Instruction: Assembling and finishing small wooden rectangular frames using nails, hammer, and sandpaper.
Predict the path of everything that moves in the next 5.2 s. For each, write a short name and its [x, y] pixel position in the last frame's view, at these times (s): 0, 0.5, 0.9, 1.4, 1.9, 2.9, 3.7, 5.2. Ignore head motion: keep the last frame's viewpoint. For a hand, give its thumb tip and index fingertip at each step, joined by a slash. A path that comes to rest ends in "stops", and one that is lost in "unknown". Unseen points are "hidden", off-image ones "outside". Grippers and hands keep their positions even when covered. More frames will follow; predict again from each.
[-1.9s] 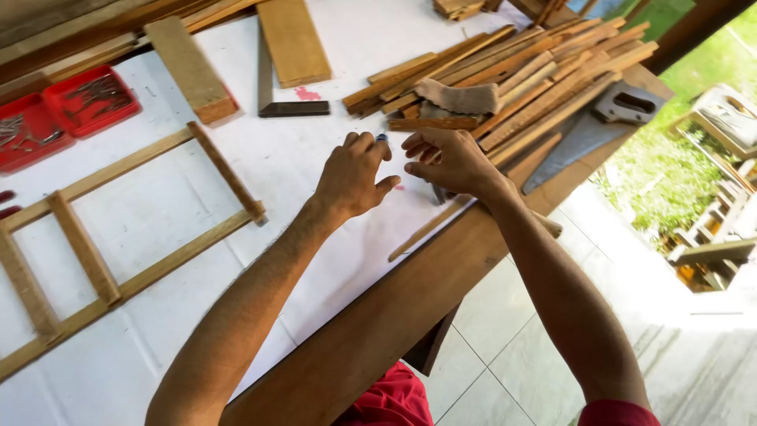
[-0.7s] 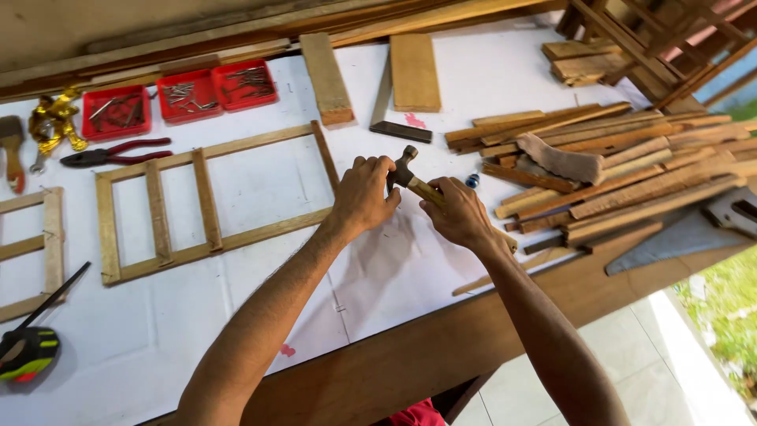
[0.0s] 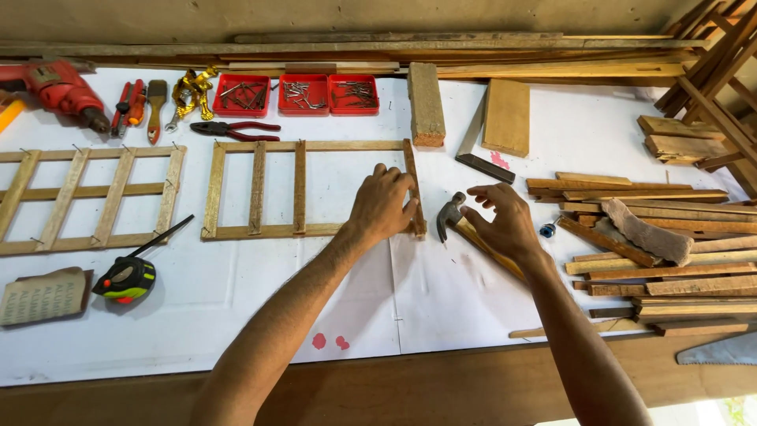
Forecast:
small metal nail: hidden hidden hidden hidden hidden [360, 69] [359, 118] hidden
left hand: [413, 203]/[408, 189] [319, 174]/[309, 161] [313, 117]/[307, 107] [327, 99]/[326, 95] [343, 99]/[351, 91] [353, 71]/[353, 60] [355, 118]/[352, 116] [470, 227]/[472, 217]
right hand: [462, 212]/[469, 193] [388, 166]/[395, 150] [365, 120]/[371, 114] [372, 99]/[375, 98] [369, 95]/[371, 94] [366, 76]/[366, 76] [363, 121]/[362, 132] [482, 242]/[486, 238]

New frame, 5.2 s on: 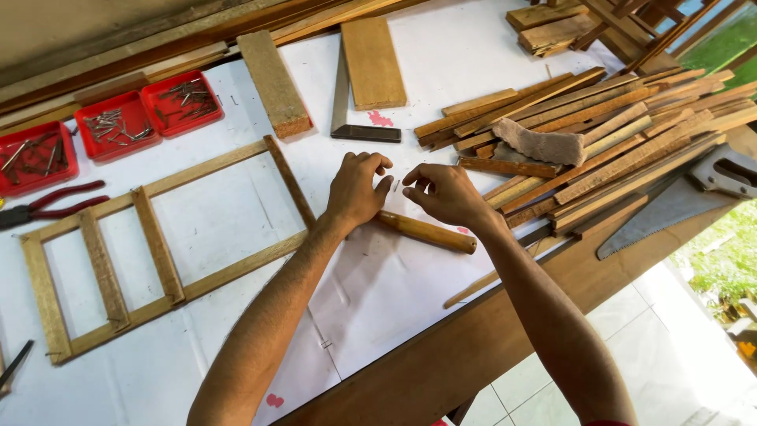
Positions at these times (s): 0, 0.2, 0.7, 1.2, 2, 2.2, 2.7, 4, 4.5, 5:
claw hammer with wooden handle: [414, 228] [414, 228] [414, 228] [414, 228] [414, 228] [414, 228] [414, 228] [385, 205] [388, 191] [374, 206]
small metal nail: hidden hidden [314, 226] [311, 222] [310, 222] [312, 220] [307, 216] [303, 199] [319, 220] [324, 222]
left hand: [389, 180]/[387, 168] [340, 185]/[336, 176] [314, 243]/[293, 226] [312, 235]/[289, 225] [313, 238]/[290, 229] [316, 236]/[292, 228] [302, 226]/[291, 212] [305, 192]/[303, 187] [320, 223]/[315, 223] [324, 229]/[317, 223]
right hand: [407, 192]/[410, 185] [360, 202]/[359, 189] [310, 219]/[306, 206] [307, 218]/[305, 205] [307, 217]/[305, 205] [309, 214]/[307, 203] [311, 217]/[307, 209] [367, 211]/[374, 195] [376, 181]/[383, 184] [356, 196]/[363, 199]

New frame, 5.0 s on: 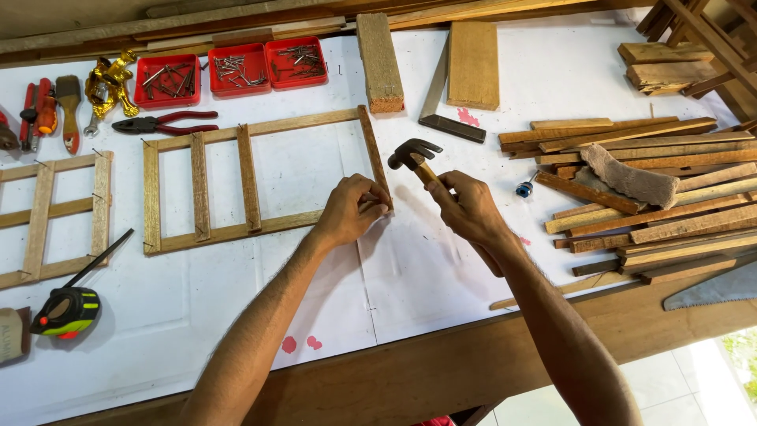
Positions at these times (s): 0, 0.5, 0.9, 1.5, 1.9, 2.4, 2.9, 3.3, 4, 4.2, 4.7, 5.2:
claw hammer with wooden handle: [447, 199] [450, 202] [445, 208] [450, 204] [460, 205] [468, 220] [468, 220] [468, 220] [468, 220] [468, 220] [468, 220] [463, 208]
left hand: [388, 211]/[383, 203] [392, 214]/[379, 195] [389, 212]/[381, 183] [389, 213]/[382, 187] [387, 217]/[384, 189] [281, 225]/[270, 206] [247, 242]/[241, 218] [244, 243]/[237, 221] [241, 243]/[234, 233] [244, 242]/[241, 230] [294, 204]/[284, 182] [417, 189]/[410, 169]
right hand: [431, 185]/[435, 191] [440, 193]/[443, 201] [437, 202]/[435, 206] [439, 196]/[442, 199] [440, 210]/[452, 195] [320, 206]/[324, 192] [258, 236]/[251, 215] [251, 237]/[245, 217] [247, 241]/[237, 226] [250, 237]/[242, 227] [329, 192]/[324, 172] [441, 200]/[445, 182]

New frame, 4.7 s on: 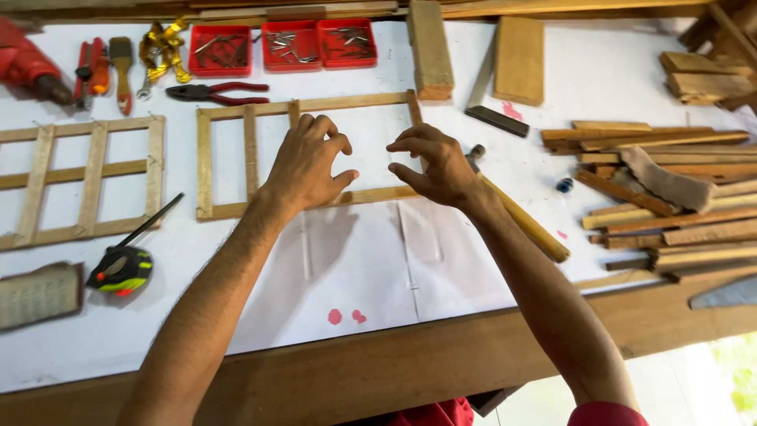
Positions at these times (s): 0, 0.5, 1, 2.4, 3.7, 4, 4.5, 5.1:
claw hammer with wooden handle: [515, 213] [505, 198] [491, 175] [359, 178] [571, 225] [581, 244] [589, 244] [589, 244]
left hand: [353, 177]/[345, 155] [467, 174]/[461, 154] [457, 150]/[443, 131] [303, 215]/[299, 175] [523, 224]/[539, 171] [532, 232]/[538, 199] [581, 184]/[579, 162] [626, 172]/[633, 155]
right hand: [393, 168]/[390, 147] [492, 186]/[496, 169] [480, 169]/[489, 159] [341, 178]/[332, 156] [563, 222]/[565, 203] [569, 241]/[572, 223] [640, 198]/[645, 187] [700, 185]/[708, 169]

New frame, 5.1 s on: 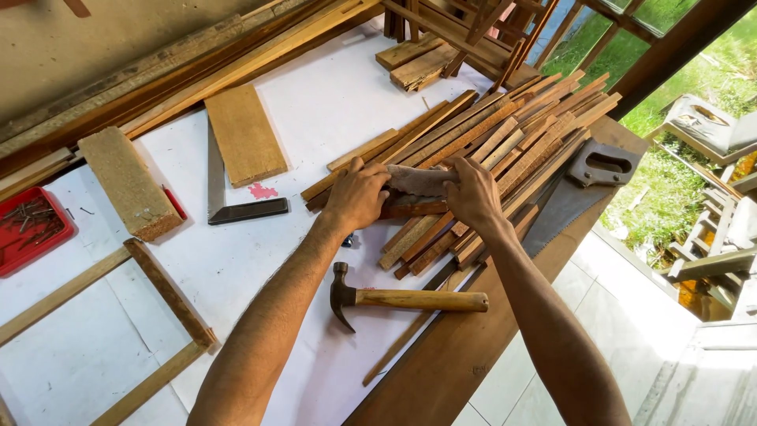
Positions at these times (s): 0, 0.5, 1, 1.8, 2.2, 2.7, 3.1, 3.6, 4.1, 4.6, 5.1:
brownish cloth rag: [419, 181] [331, 204] outside outside outside outside outside [219, 261] [324, 248] [293, 243] [293, 243]
left hand: [388, 198]/[386, 178] [285, 220]/[269, 194] outside/[4, 401] outside outside outside outside [212, 275]/[183, 252] [310, 249]/[306, 238] [221, 271]/[210, 251] outside
right hand: [447, 183]/[445, 164] [360, 186]/[356, 178] [14, 383]/outside outside outside [8, 374]/outside outside [219, 256]/[223, 237] [333, 239]/[327, 226] [270, 244]/[243, 223] outside

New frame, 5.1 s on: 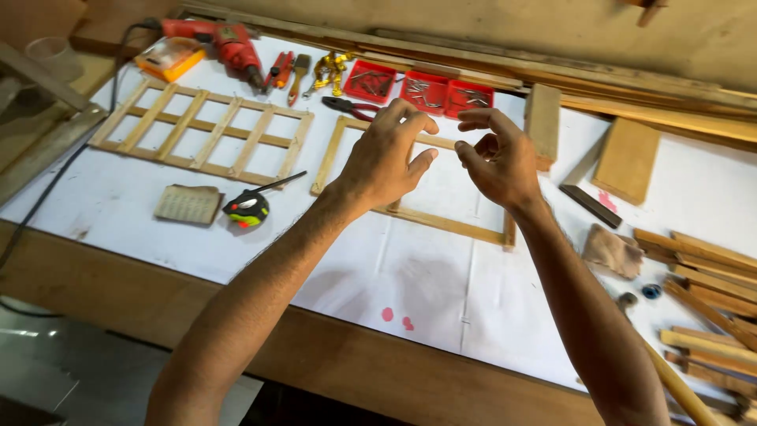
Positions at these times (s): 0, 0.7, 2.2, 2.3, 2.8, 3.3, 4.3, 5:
folded sandpaper sheet: [189, 204] [189, 204] [288, 116] [318, 114] [435, 117] [495, 150] [400, 179] [400, 155]
left hand: [434, 156]/[430, 133] [176, 163]/[165, 148] [267, 118]/[245, 102] [300, 113]/[278, 100] [425, 108]/[410, 97] [489, 144]/[489, 130] [395, 178]/[402, 169] [384, 159]/[394, 156]
right hand: [459, 146]/[464, 118] [211, 164]/[209, 152] [321, 103]/[313, 115] [351, 102]/[351, 119] [461, 110]/[457, 105] [513, 143]/[512, 125] [408, 195]/[405, 162] [423, 156]/[403, 141]

